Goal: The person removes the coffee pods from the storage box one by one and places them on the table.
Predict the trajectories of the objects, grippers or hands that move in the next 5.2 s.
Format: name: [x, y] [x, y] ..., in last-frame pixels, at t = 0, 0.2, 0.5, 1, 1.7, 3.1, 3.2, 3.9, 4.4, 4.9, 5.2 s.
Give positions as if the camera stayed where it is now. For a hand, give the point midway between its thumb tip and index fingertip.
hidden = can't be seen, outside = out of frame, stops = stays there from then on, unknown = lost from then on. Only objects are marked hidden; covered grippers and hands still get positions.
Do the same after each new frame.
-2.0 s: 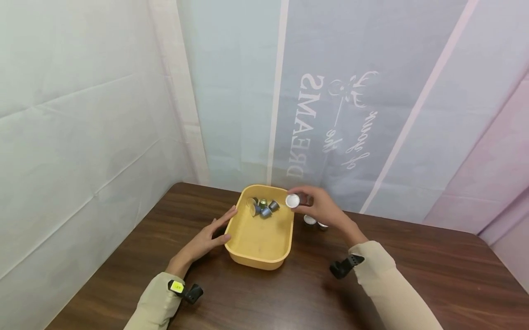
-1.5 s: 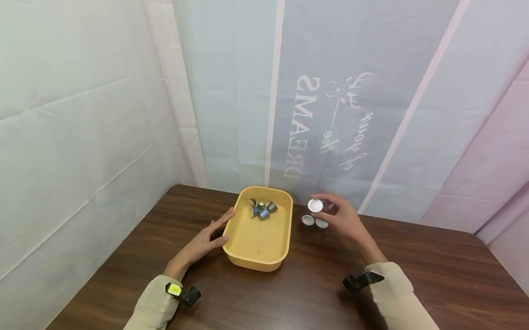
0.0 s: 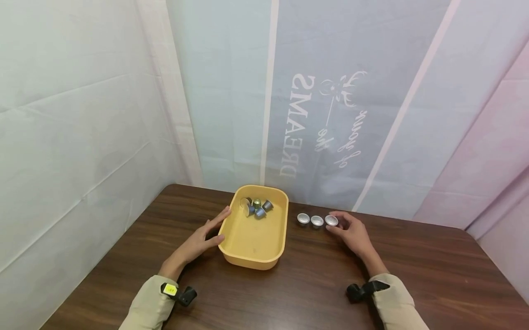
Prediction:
right hand: [333, 223] [333, 224] [333, 225] [333, 226] [333, 226] [336, 211] [332, 210] [291, 207] [271, 213] [265, 214] [263, 216]

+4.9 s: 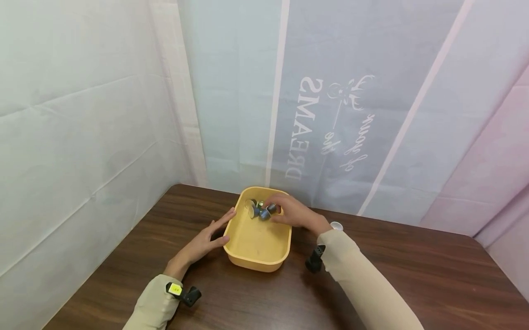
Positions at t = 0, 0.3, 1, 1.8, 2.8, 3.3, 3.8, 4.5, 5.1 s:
blue-gray coffee pod with silver lid: [265, 214] [265, 214] [263, 221] [264, 226] [265, 227] [266, 222] [269, 216] [279, 209] [293, 211]
right hand: [270, 215] [268, 217] [269, 222] [265, 232] [265, 232] [266, 227] [269, 220] [281, 212] [294, 211]

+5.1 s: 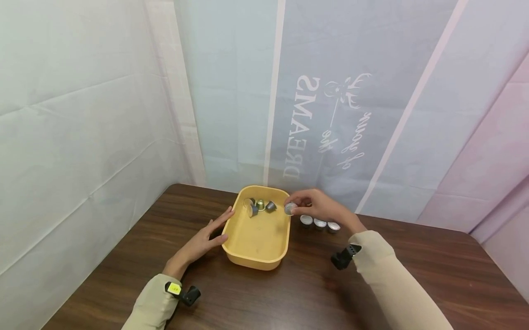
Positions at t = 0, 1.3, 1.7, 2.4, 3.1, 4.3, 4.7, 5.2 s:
blue-gray coffee pod with silver lid: [291, 209] [304, 232] stops
right hand: [292, 209] [310, 228] [313, 231] [314, 235] [315, 234] [317, 230] [316, 217] [291, 210]

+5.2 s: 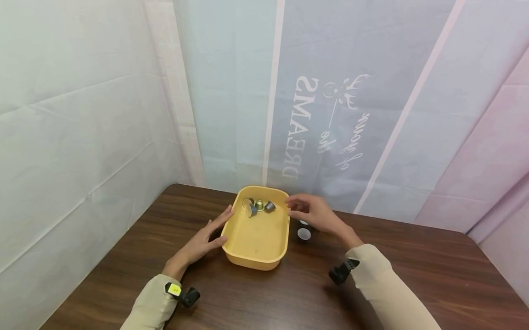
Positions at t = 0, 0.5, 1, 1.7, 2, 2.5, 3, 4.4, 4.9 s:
blue-gray coffee pod with silver lid: [252, 211] [252, 211] [252, 211] [252, 211] [252, 211] [252, 211] [255, 216] [257, 222] [261, 216]
right hand: [290, 211] [271, 211] [261, 213] [256, 212] [256, 210] [256, 211] [258, 215] [259, 227] [262, 219]

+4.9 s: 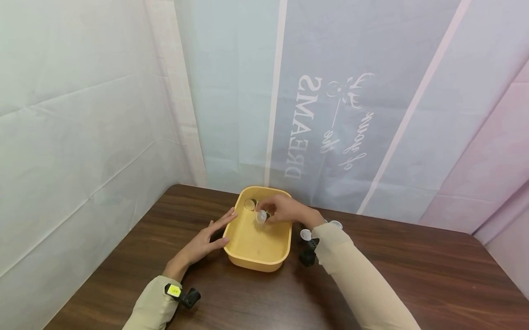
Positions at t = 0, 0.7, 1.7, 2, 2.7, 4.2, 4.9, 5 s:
blue-gray coffee pod with silver lid: [263, 216] [271, 206] [305, 216] [314, 220] [325, 231] [322, 240] stops
right hand: [264, 220] [272, 209] [306, 218] [317, 223] [327, 233] [324, 244] stops

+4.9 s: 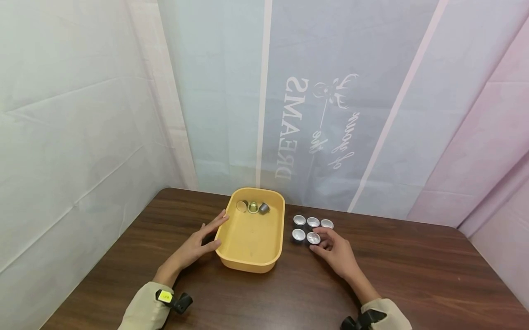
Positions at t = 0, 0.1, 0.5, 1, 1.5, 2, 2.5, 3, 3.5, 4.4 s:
right hand: [317, 242] [317, 242] [319, 240] [320, 233] [306, 221] [289, 214] [276, 210] [271, 211] [271, 212] [267, 215]

